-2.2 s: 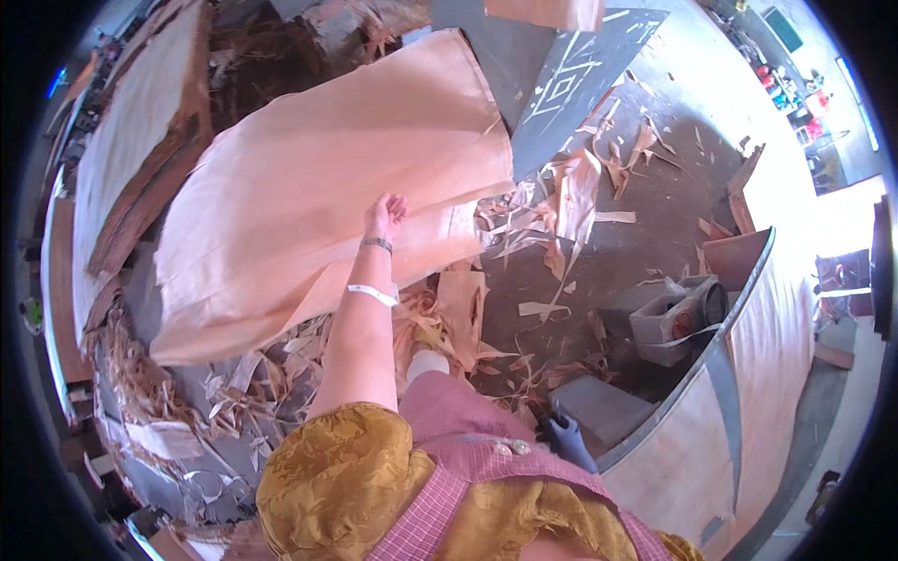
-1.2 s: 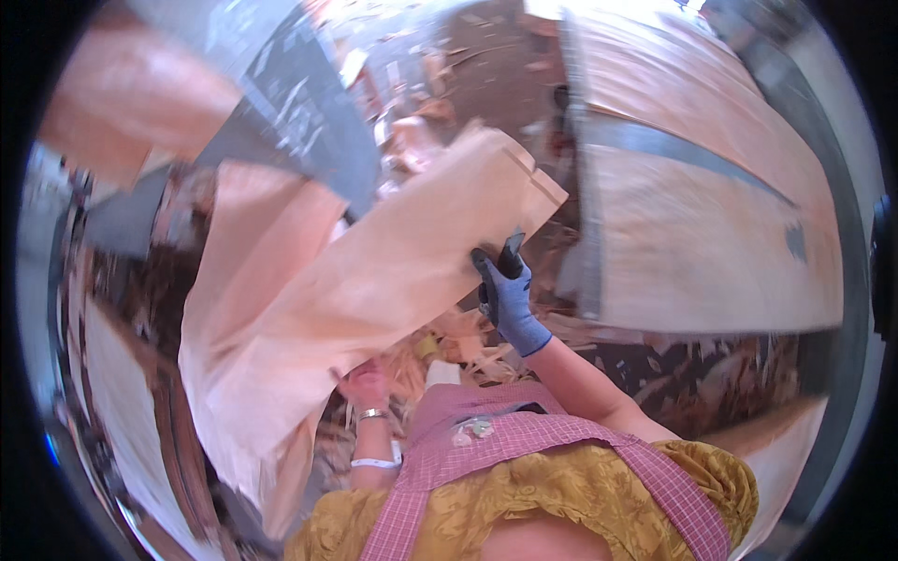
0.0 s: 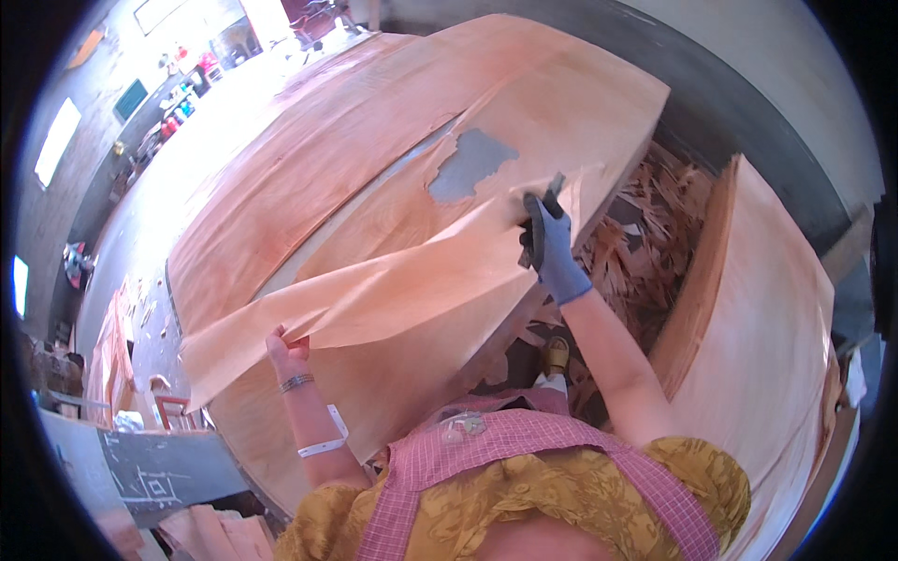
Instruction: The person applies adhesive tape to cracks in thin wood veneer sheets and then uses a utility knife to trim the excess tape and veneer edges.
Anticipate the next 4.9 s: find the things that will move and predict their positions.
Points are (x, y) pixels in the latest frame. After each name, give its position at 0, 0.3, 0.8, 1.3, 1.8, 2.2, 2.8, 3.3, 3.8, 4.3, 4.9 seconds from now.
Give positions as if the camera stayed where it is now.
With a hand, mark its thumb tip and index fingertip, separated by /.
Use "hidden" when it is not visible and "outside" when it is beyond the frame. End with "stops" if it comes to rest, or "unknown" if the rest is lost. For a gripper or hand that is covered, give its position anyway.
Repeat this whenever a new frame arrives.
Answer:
narrow wood veneer sheet: (386, 292) (384, 245) (388, 213) (401, 252) (410, 264) (425, 288) stops
utility knife: (543, 210) (508, 108) (532, 83) (542, 143) (522, 132) (509, 137) (402, 226) (464, 230) (515, 185) (562, 101) (389, 227)
short white tape strip: (324, 446) (343, 387) (454, 373) (482, 365) (491, 364) (501, 278) (454, 303) (452, 304) (498, 277) (497, 273) (507, 280)
left hand: (277, 323)/(282, 315) (282, 272)/(281, 263) (344, 255)/(342, 248) (399, 290)/(396, 291) (403, 306)/(404, 307) (460, 196)/(433, 186) (381, 246)/(367, 236) (380, 247)/(367, 239) (432, 212)/(417, 203) (431, 213)/(416, 205) (437, 214)/(418, 216)
right hand: (529, 195)/(525, 199) (494, 96)/(492, 103) (520, 76)/(517, 80) (531, 140)/(533, 146) (518, 141)/(517, 133) (508, 149)/(505, 132) (419, 224)/(414, 221) (481, 224)/(473, 220) (524, 179)/(519, 182) (556, 105)/(552, 106) (396, 222)/(393, 221)

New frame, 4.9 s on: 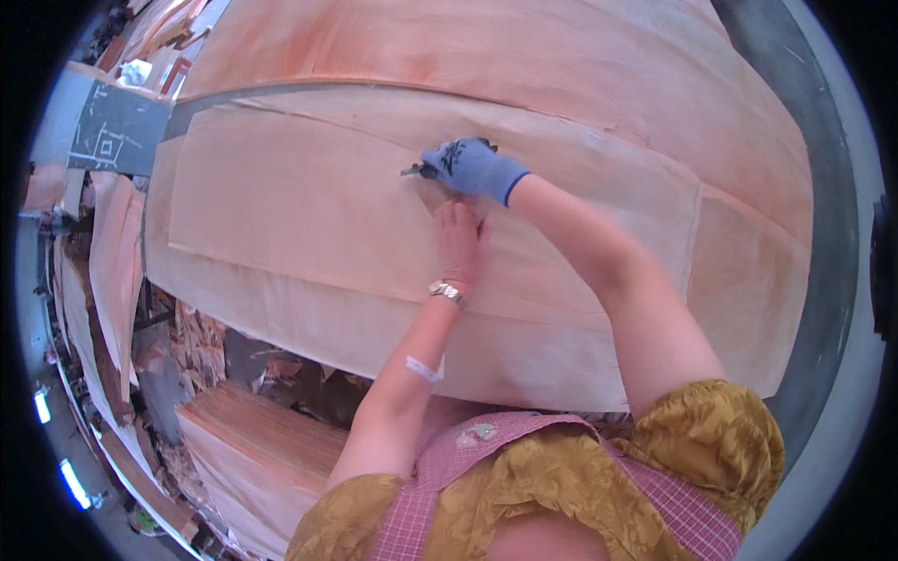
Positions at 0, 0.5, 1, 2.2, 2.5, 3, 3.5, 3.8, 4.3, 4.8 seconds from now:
narrow wood veneer sheet: (414, 203) (414, 203) (414, 203) (414, 203) (414, 203) (409, 178) (349, 184) (291, 228) (333, 246) (323, 273)
utility knife: (424, 170) (448, 154) (546, 157) (665, 300) (673, 318) (637, 273) (638, 269) (638, 270) (648, 269) (644, 265)
short white tape strip: (424, 370) (351, 315) (414, 320) (526, 327) (526, 315) (517, 226) (366, 429) (304, 507) (291, 315) (307, 411)
left hand: (480, 221)/(461, 199) (441, 196)/(439, 133) (514, 206)/(513, 151) (631, 259)/(644, 211) (633, 258)/(644, 211) (610, 146)/(615, 134) (502, 265)/(495, 263) (360, 373)/(355, 361) (350, 199)/(359, 193) (410, 276)/(440, 253)
right hand: (435, 174)/(436, 167) (461, 162)/(457, 156) (558, 165)/(558, 160) (667, 320)/(671, 313) (674, 327)/(676, 324) (634, 281)/(641, 276) (636, 280)/(643, 275) (638, 279)/(644, 274) (647, 278)/(654, 278) (642, 273)/(647, 272)

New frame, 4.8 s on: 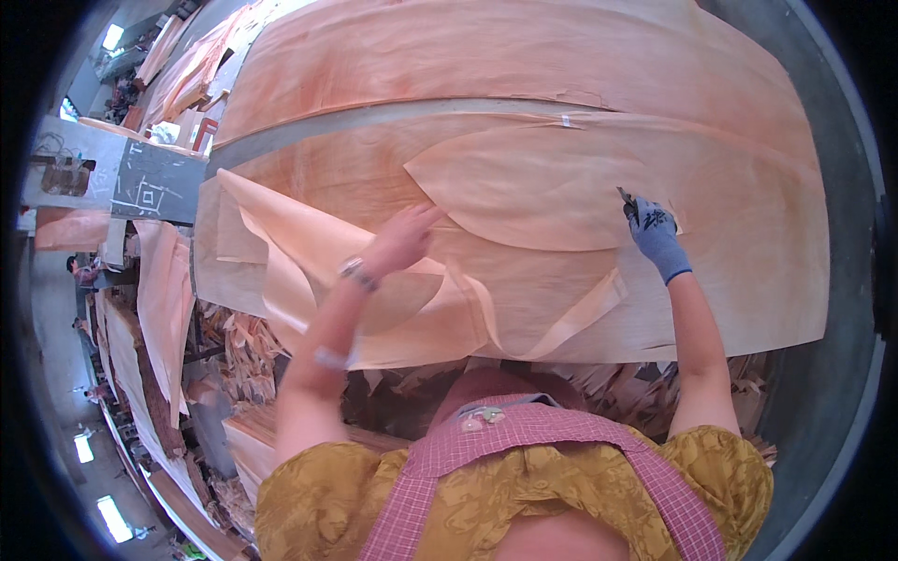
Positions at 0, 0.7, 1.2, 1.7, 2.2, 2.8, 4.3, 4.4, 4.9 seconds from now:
utility knife: (629, 202) (479, 227) (505, 256) (522, 137) (501, 135) (501, 134) (680, 214) (680, 218) (689, 251)
short white tape strip: (333, 359) (419, 248) (461, 269) (503, 150) (477, 141) hidden (666, 217) (666, 223) (675, 250)
left hand: (414, 233)/(436, 213) (468, 168)/(463, 171) (467, 165)/(462, 168) (483, 167)/(477, 148) (465, 162)/(467, 139) (478, 157)/(475, 139) (628, 171)/(636, 155) (632, 174)/(641, 157) (655, 267)/(673, 242)
right hand: (628, 209)/(636, 209) (472, 247)/(467, 226) (488, 287)/(481, 270) (510, 154)/(510, 157) (494, 149)/(496, 158) (509, 144)/(518, 140) (668, 219)/(672, 223) (667, 226)/(672, 230) (674, 253)/(672, 261)

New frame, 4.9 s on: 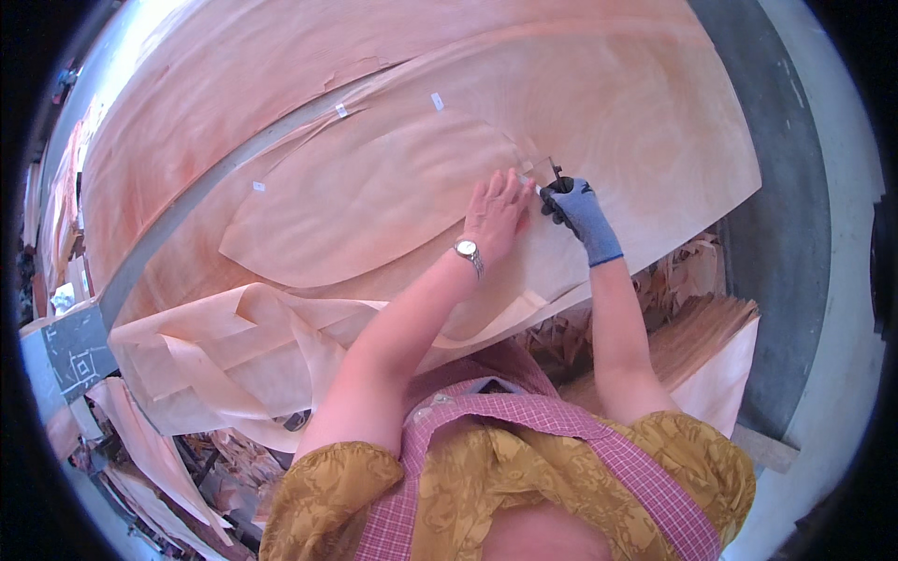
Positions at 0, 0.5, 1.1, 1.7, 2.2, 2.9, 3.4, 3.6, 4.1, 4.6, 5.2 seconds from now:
narrow wood veneer sheet: (253, 330) (253, 330) (253, 330) (253, 330) (253, 330) (308, 322) (382, 364) (362, 369) stops
utility knife: (558, 178) (468, 187) (273, 245) (281, 236) (366, 289) (423, 455) (353, 533) (336, 551) (310, 545) (232, 488) (428, 553)
short white tape strip: (537, 188) (433, 210) (265, 270) (271, 274) (273, 274) hidden hidden hidden hidden hidden hidden
long bamboo stick: hidden hidden hidden hidden hidden hidden outside outside outside (296, 446) hidden
left hand: (522, 217)/(531, 180) (402, 246)/(379, 214) (359, 288)/(316, 264) (360, 292)/(324, 267) (238, 296)/(224, 274) (218, 410)/(210, 404) (329, 481)/(338, 467) (285, 452)/(294, 443) (166, 401)/(163, 391) (206, 499)/(216, 497) (178, 405)/(180, 405)
right hand: (541, 189)/(543, 196) (448, 203)/(448, 206) (276, 265)/(279, 251) (286, 262)/(299, 229) (344, 294)/(358, 289) (415, 454)/(419, 449) (353, 533)/(356, 531) (335, 553)/(335, 555) (306, 544)/(311, 548) (231, 491)/(239, 493) (425, 553)/(431, 558)

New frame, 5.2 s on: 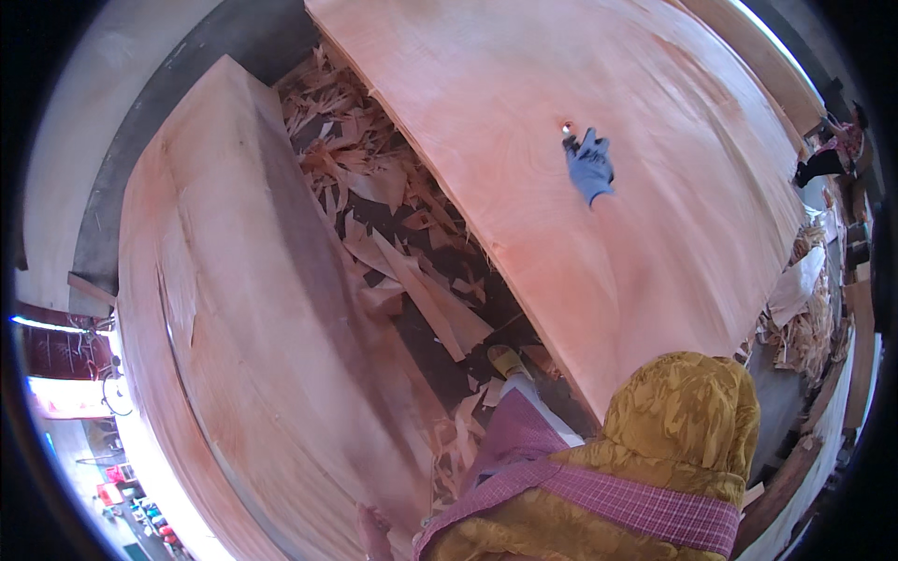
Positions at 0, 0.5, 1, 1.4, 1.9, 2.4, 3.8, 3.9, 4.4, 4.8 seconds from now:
utility knife: (570, 140) (553, 151) (422, 472) (449, 477) (520, 521) (510, 540) (386, 524) (383, 523) outside hidden
long bamboo stick: hidden hidden hidden (315, 380) (337, 428) (413, 492) (267, 443) (268, 436) outside outside
large veneer sheet with a hole: (246, 323) (246, 323) (246, 323) (303, 421) (280, 425) (257, 442) (273, 538) stops
left hand: (356, 504)/(374, 508) (348, 506)/(367, 510) (399, 496)/(401, 485) outside/(347, 560) outside outside outside outside unknown
right hand: (566, 143)/(585, 134) (554, 153)/(551, 133) (421, 472)/(413, 471) (436, 479)/(434, 474) (509, 523)/(507, 522) (499, 546)/(498, 535) (384, 531)/(390, 517) (380, 532)/(387, 515) outside unknown

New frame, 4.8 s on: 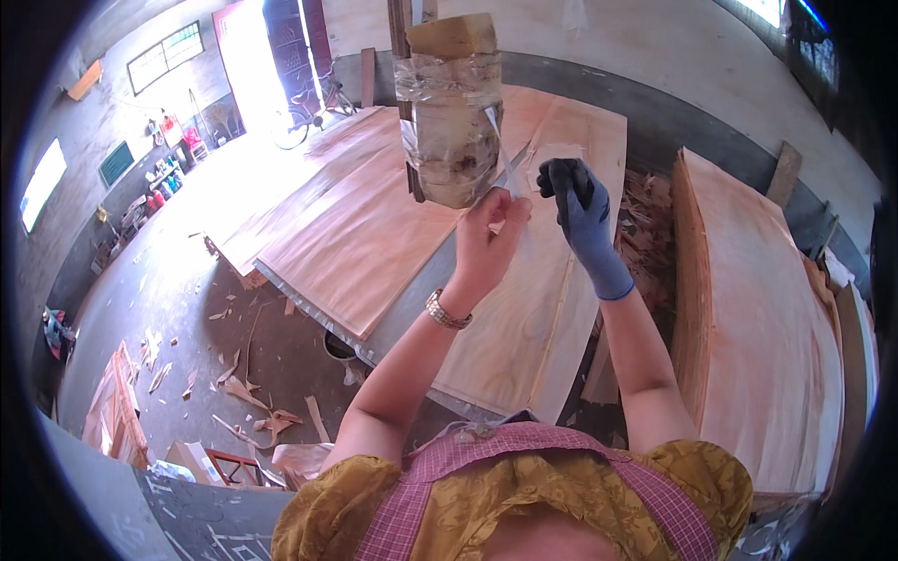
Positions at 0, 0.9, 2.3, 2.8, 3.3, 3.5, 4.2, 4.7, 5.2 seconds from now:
utility knife: (561, 182) (519, 178) (503, 182) (489, 176) (489, 196) (487, 244) (532, 309) (545, 310) (578, 291)
long white perforated tape strip: (502, 161) (466, 188) (475, 209) (477, 205) (474, 193) (474, 209) (472, 215) (465, 221) (535, 287)
left hand: (520, 203)/(522, 215) (474, 245)/(490, 270) (350, 213)/(367, 214) outside outside outside (509, 247)/(507, 251) (490, 238)/(501, 249) (429, 230)/(456, 232)
right hand: (553, 174)/(545, 171) (482, 169)/(485, 188) (471, 188)/(470, 193) (461, 182)/(459, 191) (464, 207)/(462, 213) (469, 252)/(468, 256) (512, 319)/(511, 313) (532, 320)/(531, 315) (566, 297)/(565, 300)

